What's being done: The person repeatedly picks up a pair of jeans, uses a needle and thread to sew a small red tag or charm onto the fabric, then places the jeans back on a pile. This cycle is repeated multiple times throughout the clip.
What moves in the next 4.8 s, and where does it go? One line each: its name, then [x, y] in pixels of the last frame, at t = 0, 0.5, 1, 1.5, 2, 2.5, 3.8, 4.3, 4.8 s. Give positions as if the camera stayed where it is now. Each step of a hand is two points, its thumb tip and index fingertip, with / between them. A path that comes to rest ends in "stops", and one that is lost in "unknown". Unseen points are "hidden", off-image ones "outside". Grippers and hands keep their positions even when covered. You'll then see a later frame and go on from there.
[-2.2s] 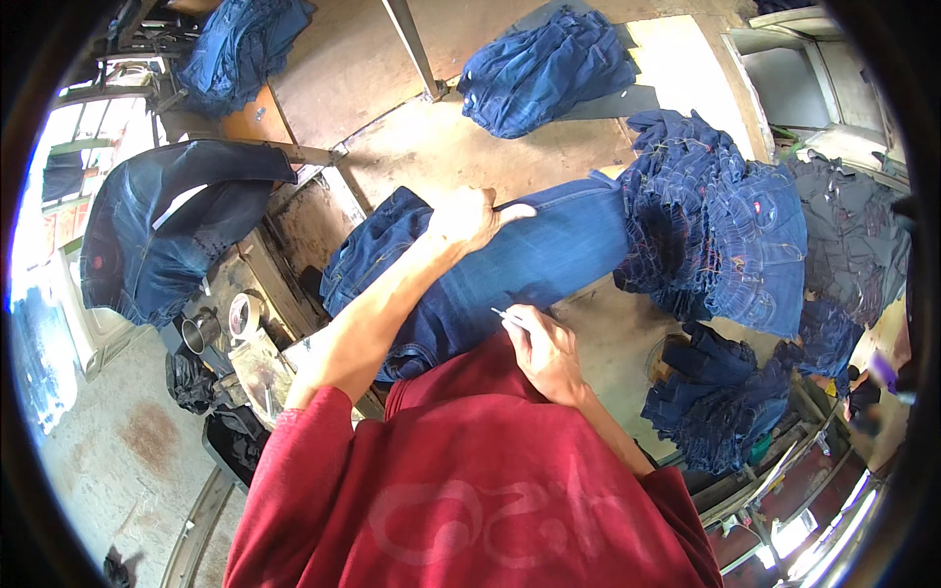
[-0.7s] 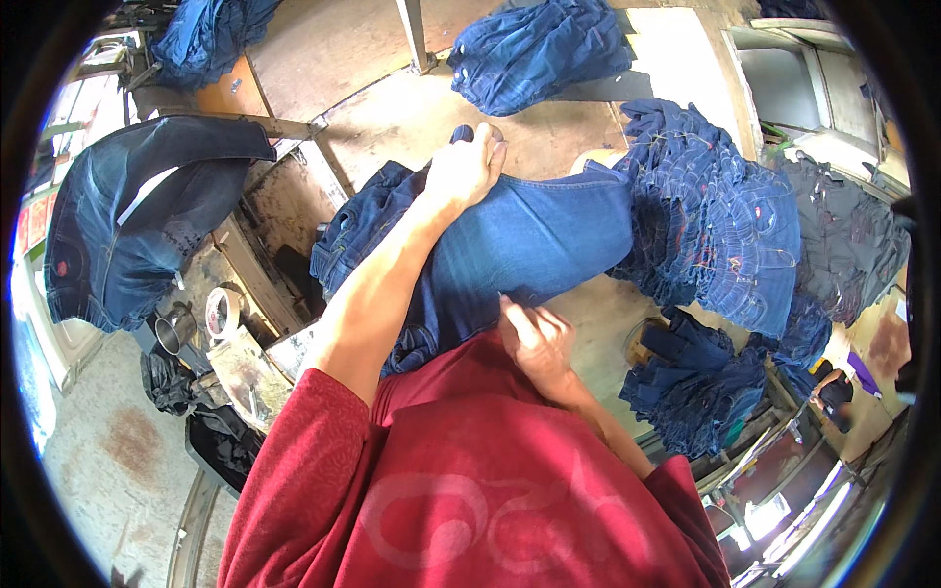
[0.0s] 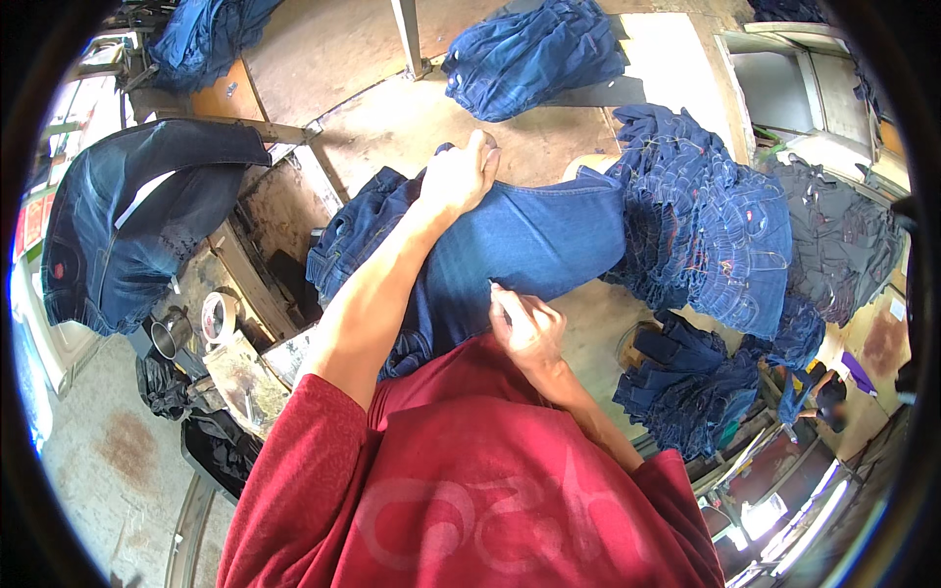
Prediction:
small thin metal hand tool: [494, 287] [497, 290] [501, 286] [525, 279] [525, 273] [525, 280] [529, 280] [526, 283] [530, 291]
left hand: [497, 153]/[486, 144] [495, 156]/[484, 147] [498, 153]/[487, 142] [477, 219]/[462, 211] [451, 305]/[447, 298] [501, 313]/[496, 290] [479, 314]/[484, 316] [489, 315]/[492, 316] [498, 316]/[498, 319]
right hand: [499, 298]/[496, 295] [500, 302]/[498, 298] [505, 296]/[505, 295] [515, 278]/[525, 262] [518, 271]/[530, 276] [518, 281]/[524, 274] [512, 289]/[529, 297] [516, 290]/[528, 297] [520, 294]/[536, 304]

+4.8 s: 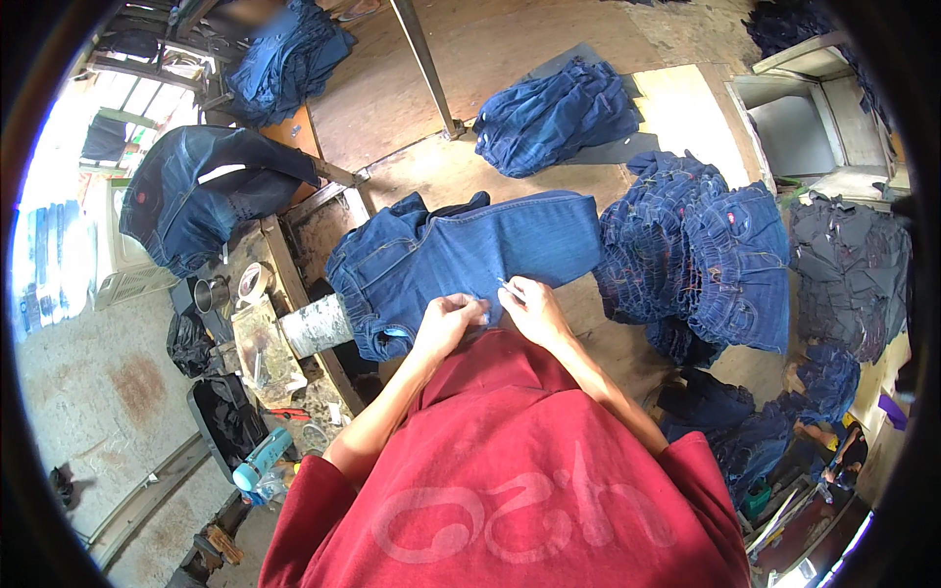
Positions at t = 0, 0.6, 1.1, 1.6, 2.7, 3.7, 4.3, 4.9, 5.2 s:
blue denim jeans: [459, 260] [460, 257] [461, 256] [456, 273] [528, 244] [557, 114] stops
blue denim jeans: [741, 266] [741, 266] [741, 266] [741, 266] [741, 266] [748, 264] [818, 143] [545, 244] [493, 259]
small thin metal hand tool: [510, 288] [517, 284] [585, 261] [629, 246] [625, 274] [722, 284] [870, 186] [552, 310] [477, 341]
left hand: [479, 306]/[480, 312] [466, 326]/[468, 288] [462, 332]/[464, 279] [381, 314]/[338, 313] [584, 192]/[555, 179] [527, 118]/[520, 124] [743, 103]/[747, 138] [507, 217]/[536, 219] [387, 254]/[411, 249]
right hand: [500, 290]/[516, 302] [513, 287]/[526, 300] [517, 282]/[527, 289] [603, 235]/[612, 242] [623, 256]/[609, 265] [714, 296]/[736, 284] [839, 159]/[863, 172] [539, 324]/[555, 302] [464, 358]/[479, 333]

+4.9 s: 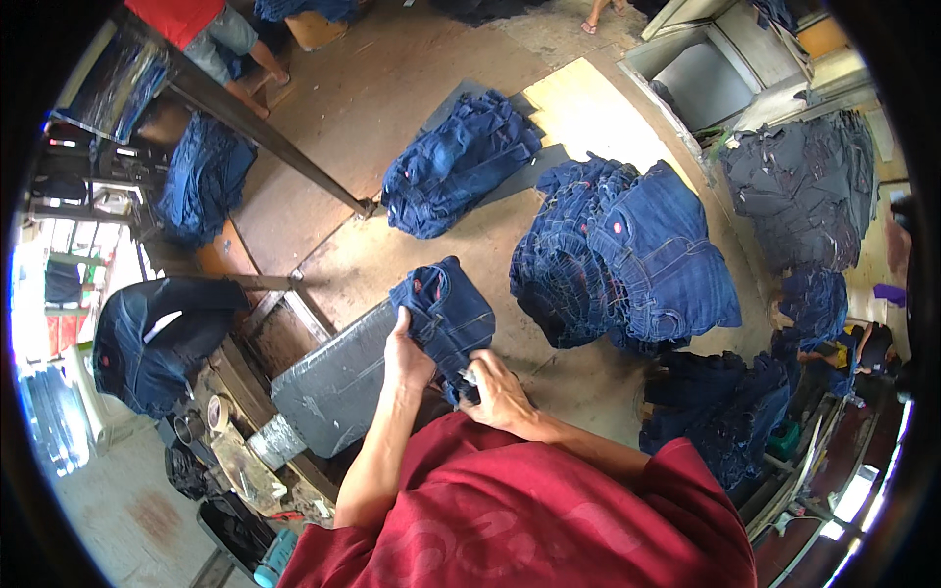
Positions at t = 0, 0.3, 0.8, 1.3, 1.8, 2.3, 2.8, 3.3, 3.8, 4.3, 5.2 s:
blue denim jeans: [445, 316] [400, 347] [405, 351] [403, 348] [463, 313] [414, 344] [391, 357] [422, 350] [403, 358] [406, 360] [411, 360]
small thin metal hand tool: [469, 376] [403, 427] [552, 288] [572, 273] [608, 243] [398, 342] [421, 337] [441, 332] [427, 307] [434, 314] [437, 314]
left hand: [402, 304]/[430, 296] [312, 366]/[332, 355] [281, 400]/[275, 399] [473, 362]/[462, 317] [509, 345]/[500, 306] [518, 343]/[504, 310] [385, 391]/[341, 350] [467, 278]/[430, 266] [445, 251]/[437, 238] stops
right hand: [462, 393]/[469, 369] [395, 445]/[405, 418] [529, 272]/[535, 289] [532, 259]/[523, 269] [540, 241]/[565, 248] [402, 349]/[395, 337] [560, 278]/[574, 274] [446, 344]/[444, 328] [431, 316]/[429, 310] [438, 323]/[435, 313] [441, 317]/[436, 311]

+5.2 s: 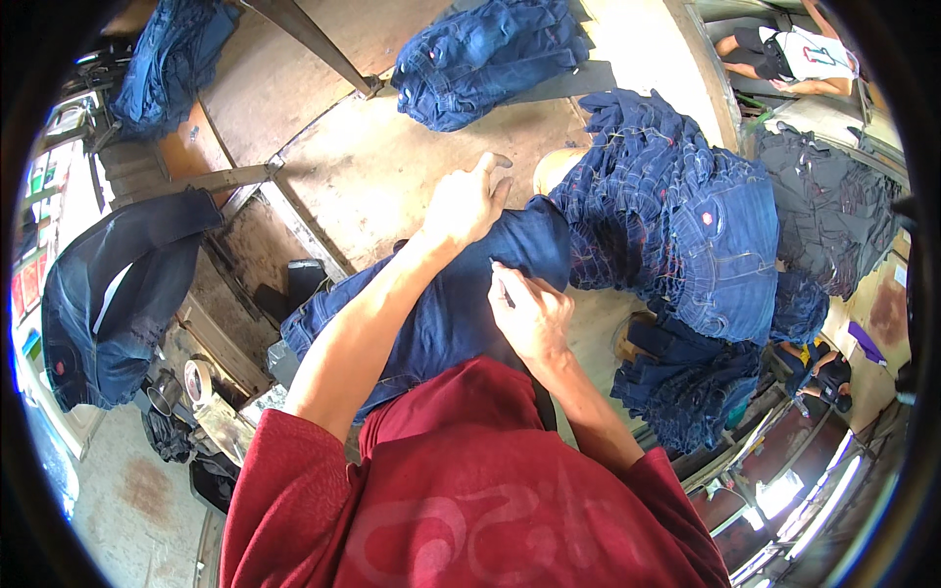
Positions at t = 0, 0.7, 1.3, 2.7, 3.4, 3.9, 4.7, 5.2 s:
blue denim jeans: [441, 309] [443, 309] [444, 308] [409, 306] stops
small thin metal hand tool: [498, 273] [501, 280] [503, 271] [399, 317] [403, 315] [406, 310] [412, 326] [414, 317]
left hand: [507, 185]/[502, 165] [507, 182]/[503, 164] [506, 183]/[501, 166] [382, 281]/[374, 280] [382, 278]/[370, 281] [384, 277]/[369, 281] [387, 267]/[373, 270] [387, 266]/[372, 272]
right hand: [502, 277]/[499, 271] [505, 287]/[506, 287] [506, 281]/[507, 281] [401, 326]/[401, 326] [405, 325]/[405, 325] [410, 321]/[409, 319] [416, 336]/[414, 334] [417, 331]/[417, 331]

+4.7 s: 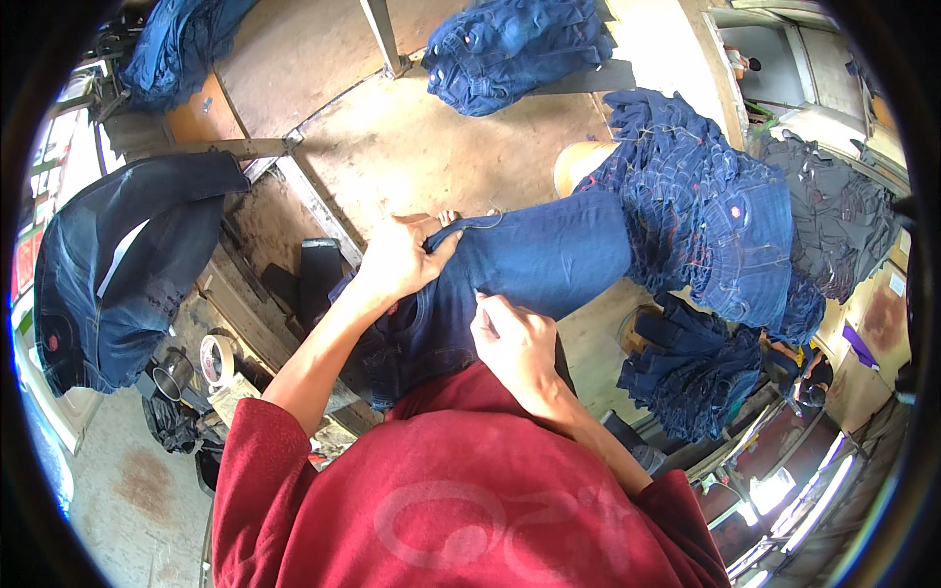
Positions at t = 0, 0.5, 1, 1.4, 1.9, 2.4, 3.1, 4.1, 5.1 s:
blue denim jeans: [478, 275] [478, 273] [478, 274] [480, 270] [480, 280] [485, 286] [501, 296] [500, 296] [491, 298]
small thin metal hand tool: [479, 295] [482, 286] [485, 293] [489, 282] [509, 295] [601, 299] [590, 332] [524, 340] [509, 336]
left hand: [458, 233]/[441, 236] [457, 233]/[439, 238] [457, 233]/[439, 237] [458, 231]/[438, 240] [450, 247]/[429, 226] [432, 357]/[418, 341] [467, 353]/[475, 336] [463, 359]/[474, 349] [465, 354]/[475, 335]
right hand: [482, 306]/[482, 304] [484, 301]/[485, 300] [488, 300]/[490, 301] [492, 298]/[492, 298] [511, 303]/[513, 285] [602, 301]/[595, 291] [593, 338]/[588, 327] [529, 339]/[540, 344] [512, 331]/[526, 333]

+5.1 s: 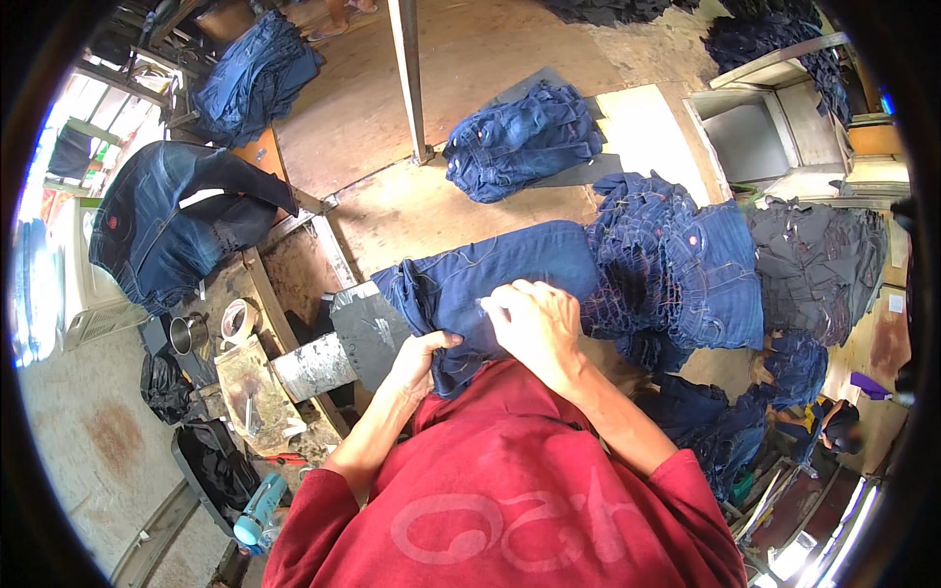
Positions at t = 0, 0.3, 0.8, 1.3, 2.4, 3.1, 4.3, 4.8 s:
blue denim jeans: [478, 294] [479, 293] [476, 295] [478, 295] [522, 271] [523, 268] [517, 272] [499, 287]
small thin metal hand tool: [487, 303] [499, 290] [479, 304] [483, 303] [557, 293] [561, 279] [558, 288] [605, 273]
left hand: [453, 339]/[463, 329] [453, 340]/[464, 330] [450, 343]/[462, 333] [449, 345]/[459, 329] [523, 284]/[532, 292] [525, 314]/[531, 299] [518, 327]/[525, 303] [463, 359]/[457, 334]
right hand: [489, 297]/[500, 302] [493, 295]/[502, 300] [490, 306]/[494, 299] [493, 298]/[496, 293] [543, 290]/[554, 311] [564, 292]/[565, 292] [569, 296]/[560, 296] [597, 264]/[599, 281]

